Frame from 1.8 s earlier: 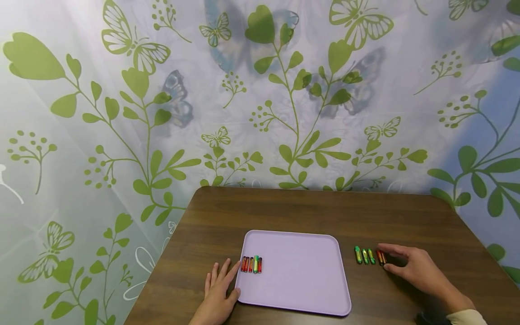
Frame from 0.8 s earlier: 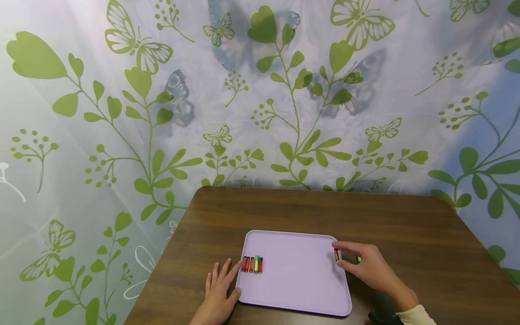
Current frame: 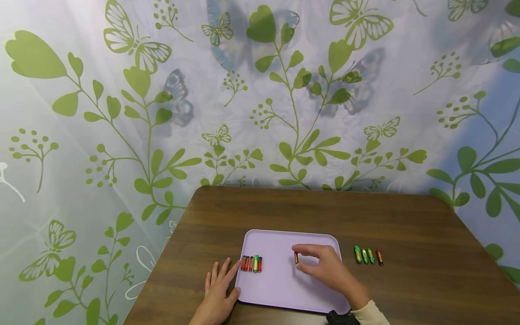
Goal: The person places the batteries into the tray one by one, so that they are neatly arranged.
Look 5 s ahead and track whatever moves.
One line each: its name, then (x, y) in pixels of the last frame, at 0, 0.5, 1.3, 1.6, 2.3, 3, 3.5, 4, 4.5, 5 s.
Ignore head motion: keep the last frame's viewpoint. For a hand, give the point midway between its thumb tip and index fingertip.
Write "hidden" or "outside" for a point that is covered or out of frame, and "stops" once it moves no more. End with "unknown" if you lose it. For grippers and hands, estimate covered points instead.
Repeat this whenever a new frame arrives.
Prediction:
black and orange battery: (297, 258) (279, 259) (263, 261) stops
right hand: (299, 259) (280, 260) (265, 263) (262, 263) (286, 251) (317, 252) (341, 252) (369, 253) (381, 254) (380, 256)

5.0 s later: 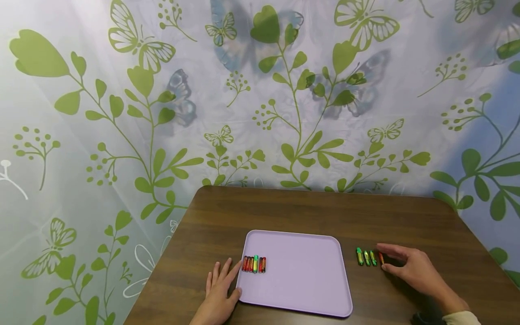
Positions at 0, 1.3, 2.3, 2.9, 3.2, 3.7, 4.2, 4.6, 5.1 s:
red and black battery: (382, 259) (329, 251) (291, 254) (274, 260) (271, 262) stops
right hand: (383, 258) (331, 251) (294, 255) (275, 261) (273, 264) (267, 264) (270, 262) (280, 261) (308, 258)

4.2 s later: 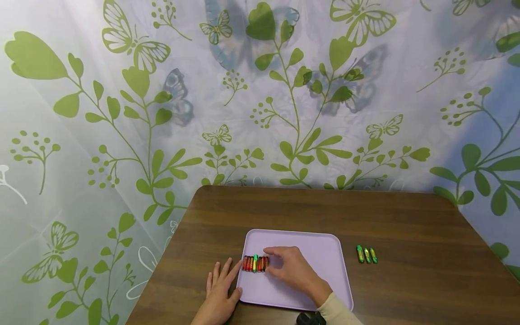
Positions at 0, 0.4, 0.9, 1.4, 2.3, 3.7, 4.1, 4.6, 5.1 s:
green and yellow battery: (374, 255) (374, 255) (374, 255) (374, 255) (374, 255) (346, 256) (311, 256) (278, 261) (270, 263)
right hand: (269, 262) (279, 260) (308, 257) (346, 256) (377, 254) (348, 255) (314, 256) (280, 262) (272, 264)

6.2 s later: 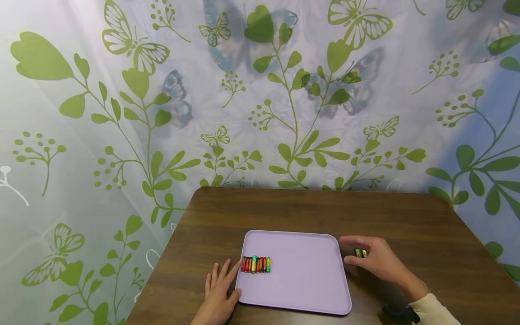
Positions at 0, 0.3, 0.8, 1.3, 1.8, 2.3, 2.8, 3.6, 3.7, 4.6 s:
green and yellow battery: (365, 254) (365, 254) (365, 255) (352, 250) (302, 256) (277, 263) (274, 266) stops
larger green and yellow battery: (358, 254) (358, 254) (358, 254) (358, 254) (358, 254) (358, 254) (358, 254) (358, 254) (358, 254) (318, 249)
right hand: (346, 251) (365, 252) (366, 255) (353, 250) (304, 257) (278, 265) (276, 267) (341, 250) (350, 249) (320, 250)

